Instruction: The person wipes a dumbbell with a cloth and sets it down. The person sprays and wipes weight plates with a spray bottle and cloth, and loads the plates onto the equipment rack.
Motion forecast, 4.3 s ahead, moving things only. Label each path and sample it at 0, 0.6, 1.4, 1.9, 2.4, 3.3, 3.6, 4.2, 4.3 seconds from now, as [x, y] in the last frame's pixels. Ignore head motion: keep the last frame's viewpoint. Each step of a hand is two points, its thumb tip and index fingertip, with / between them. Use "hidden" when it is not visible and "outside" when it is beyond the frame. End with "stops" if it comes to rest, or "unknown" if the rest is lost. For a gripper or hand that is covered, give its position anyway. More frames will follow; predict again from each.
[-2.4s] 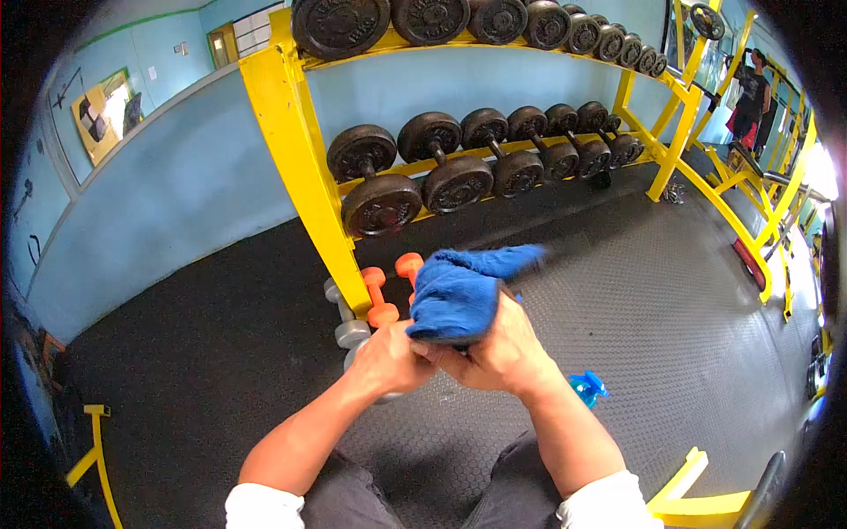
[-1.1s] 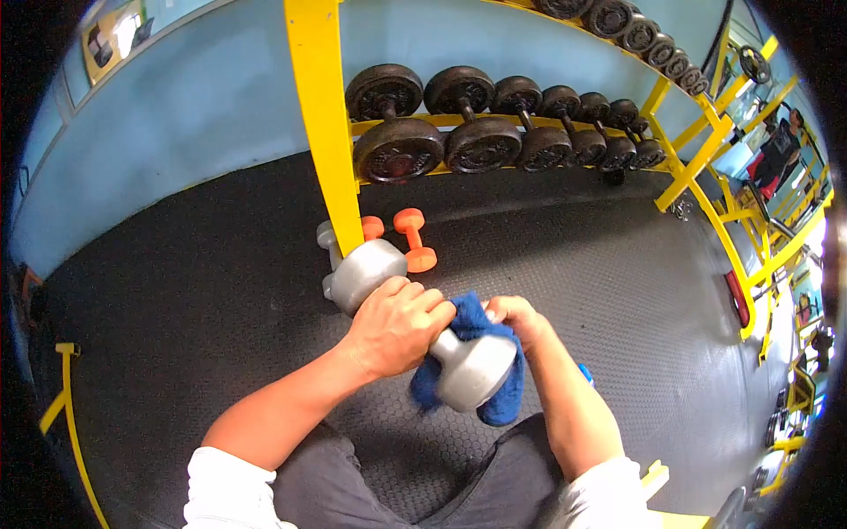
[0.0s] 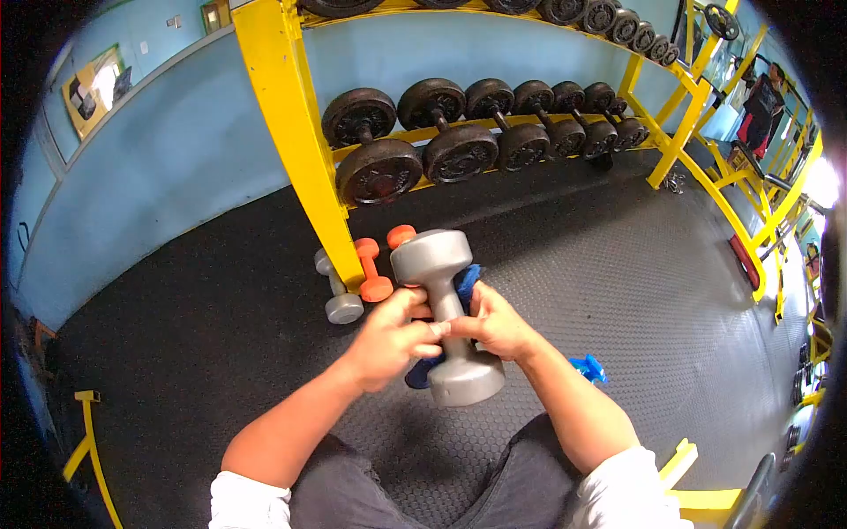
large gray dumbbell: [447, 317] [444, 343] [430, 353] [417, 345] [405, 355] [416, 310] [408, 285] [422, 300] [409, 279]
blue and gray cloth: [457, 298] [431, 363] [411, 363] [436, 368] [385, 377] [429, 365] [418, 340] [516, 360] [488, 379]
left hand: [439, 323]/[435, 307] [448, 323]/[416, 264] [442, 323]/[402, 254] [455, 317]/[402, 259] [444, 315]/[406, 267] [455, 316]/[442, 284] [429, 257]/[418, 259] [402, 259]/[410, 258] [374, 240]/[377, 243]
right hand: [441, 328]/[437, 288] [418, 349]/[429, 313] [414, 357]/[413, 334] [421, 350]/[411, 319] [400, 348]/[397, 333] [424, 352]/[431, 345] [414, 380]/[422, 365] [496, 299]/[467, 317] [468, 349]/[459, 324]

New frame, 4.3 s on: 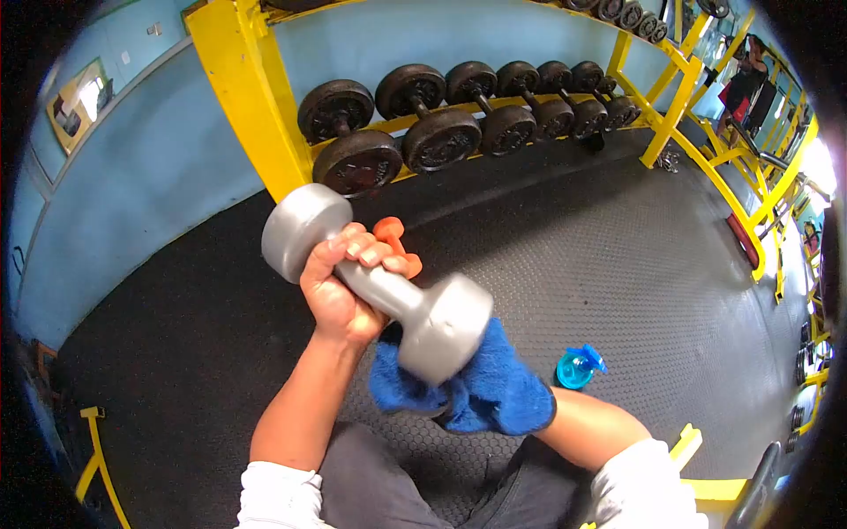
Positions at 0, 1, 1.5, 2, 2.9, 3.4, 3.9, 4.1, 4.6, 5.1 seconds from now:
large gray dumbbell: [377, 283] [322, 288] [284, 311] [293, 295] stops
blue and gray cloth: [470, 386] [418, 351] [388, 365] [374, 298] [398, 374] [349, 325] [155, 478] hidden hidden hidden
blue spray bottle: [578, 366] [578, 366] [578, 366] [578, 366] [578, 366] [536, 341] [759, 410] hidden hidden hidden
left hand: [337, 243]/[343, 246] [324, 260]/[321, 260] [290, 295]/[276, 294] [304, 283]/[285, 286] [390, 395]/[389, 375] [344, 352]/[337, 318] outside/[152, 431] unknown
right hand: [444, 357]/[437, 327] [418, 305]/[402, 338] [379, 385]/[411, 376] [369, 326]/[378, 309] [582, 396]/[612, 376] [540, 355]/[549, 327] [739, 448]/[728, 390] unknown

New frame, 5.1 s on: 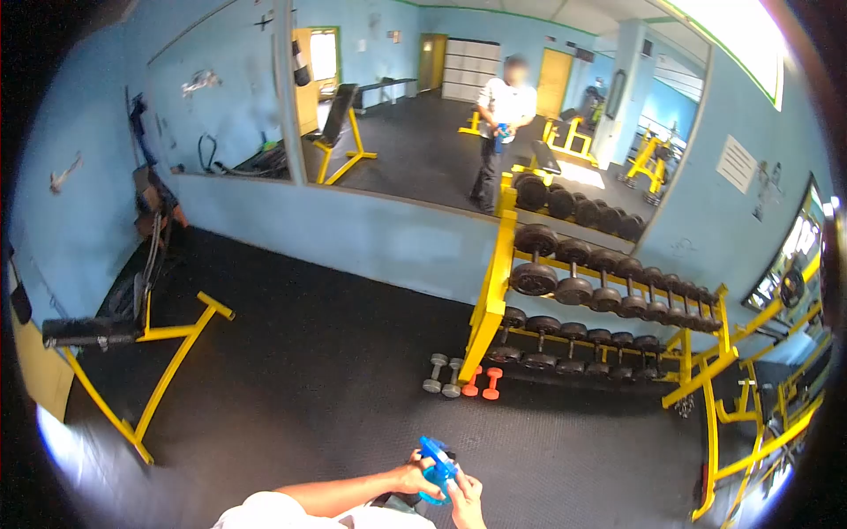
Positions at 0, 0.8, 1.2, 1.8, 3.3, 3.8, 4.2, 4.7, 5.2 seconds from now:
blue and gray cloth: [443, 459] [645, 455] [703, 471] [747, 491] hidden hidden hidden hidden hidden
blue spray bottle: [438, 472] [630, 454] [704, 467] [754, 477] hidden hidden hidden hidden hidden
left hand: [438, 499]/[449, 467] [626, 465]/[630, 462] [700, 477]/[697, 475] [748, 482]/[748, 487] unknown
right hand: [451, 487]/[456, 471] [628, 465]/[637, 460] [693, 481]/[700, 478] [740, 496]/[743, 500] unknown

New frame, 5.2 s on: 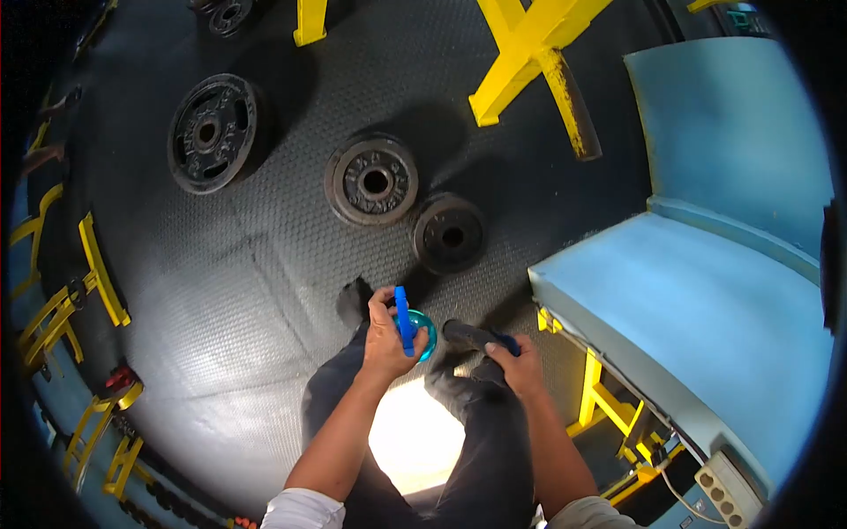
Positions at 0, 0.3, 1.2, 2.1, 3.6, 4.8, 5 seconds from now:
blue and gray cloth: [479, 339] [439, 284] [536, 294] hidden hidden [504, 251] [450, 275]
blue spray bottle: [412, 329] [417, 287] [444, 321] [421, 312] [380, 284] [410, 336] [435, 341]
left hand: [423, 331]/[395, 293] [413, 303]/[421, 251] [465, 313]/[455, 294] [439, 295]/[423, 274] [378, 272]/[356, 246] [440, 344]/[454, 293] [463, 356]/[477, 300]
right hand: [490, 348]/[497, 342] [419, 292]/[420, 280] [561, 303]/[563, 285] [434, 283]/[432, 269] [440, 196]/[439, 191] [504, 260]/[508, 230] [531, 308]/[505, 264]

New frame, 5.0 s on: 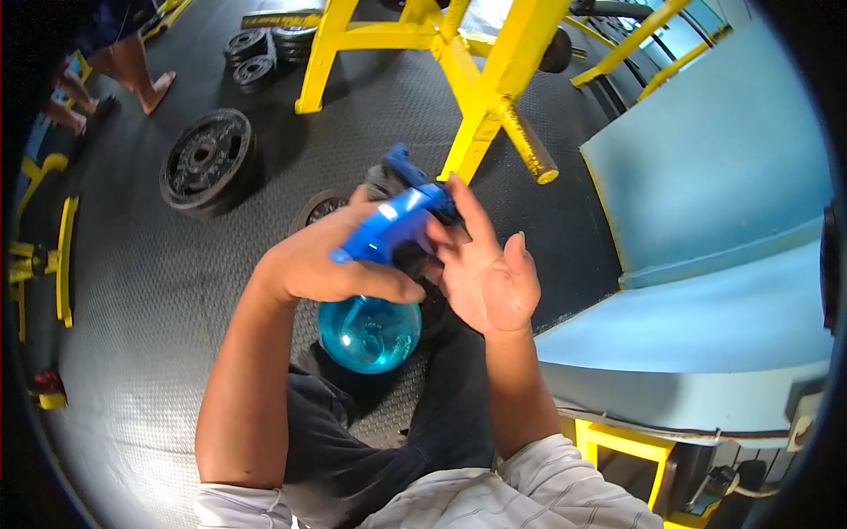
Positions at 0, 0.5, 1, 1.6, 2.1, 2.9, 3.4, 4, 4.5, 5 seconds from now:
blue and gray cloth: [397, 175] [364, 149] [382, 126] [425, 171] [470, 220] hidden hidden hidden [440, 154] [432, 201]
blue spray bottle: [375, 298] [357, 258] [373, 211] [408, 249] [497, 259] [520, 239] [523, 247] [496, 199] [450, 222] [389, 244]
small black weight plate: [430, 304] [413, 298] [416, 289] [545, 248] [558, 213] [544, 199] [550, 201] [507, 127] [500, 116] [505, 112]
left hand: [413, 312]/[433, 247] [392, 248]/[385, 189] [397, 190]/[392, 153] [452, 223]/[438, 199] [510, 197]/[474, 223] [502, 176]/[517, 180] [511, 199]/[518, 198] [474, 159]/[480, 175] [476, 186]/[459, 176] [439, 200]/[431, 195]
right hand: [502, 239]/[463, 195] [372, 330]/[397, 285] [407, 311]/[432, 266] [592, 247]/[576, 229] [610, 184]/[592, 178] [584, 170]/[572, 168] [573, 151]/[579, 152] [528, 84]/[537, 95] [525, 68]/[538, 86] [459, 220]/[464, 193]

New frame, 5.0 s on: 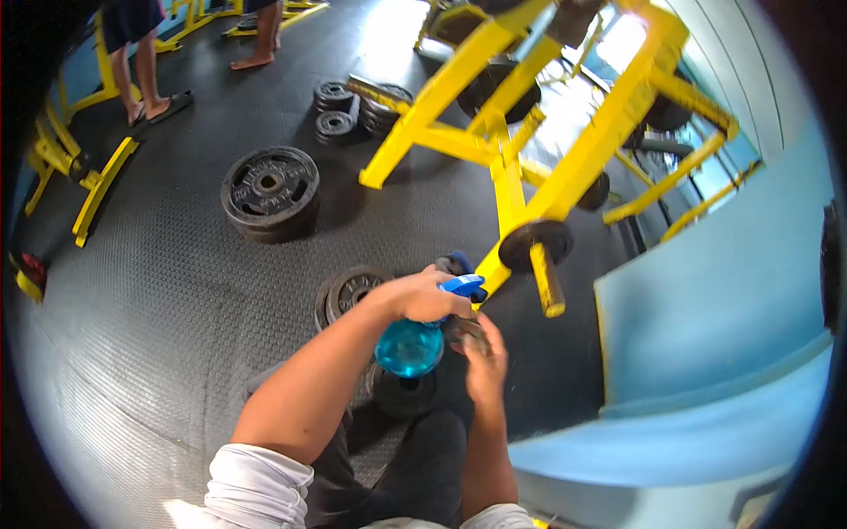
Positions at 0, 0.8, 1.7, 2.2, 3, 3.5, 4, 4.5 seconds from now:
blue and gray cloth: [461, 311] [478, 384] [431, 366] [421, 386] [447, 408] [446, 410] [454, 411] [423, 414]
blue spray bottle: [417, 333] [424, 393] [394, 370] [450, 315] [466, 337] [465, 346] stops
small black weight plate: [404, 386] [404, 386] [404, 386] [404, 386] [404, 386] [403, 379] [430, 399] [358, 407]
left hand: [469, 313]/[462, 306] [482, 388]/[481, 386] [432, 370]/[424, 354] [484, 313]/[474, 278] [470, 335]/[469, 321] [394, 429]/[422, 391] [423, 417]/[441, 389] [377, 418]/[375, 412]
right hand: [476, 331]/[486, 311] [470, 388]/[484, 381] [426, 377]/[445, 364] [403, 406]/[414, 385] [447, 402]/[450, 404] [463, 397]/[451, 402] [474, 404]/[460, 402] [439, 403]/[429, 399]

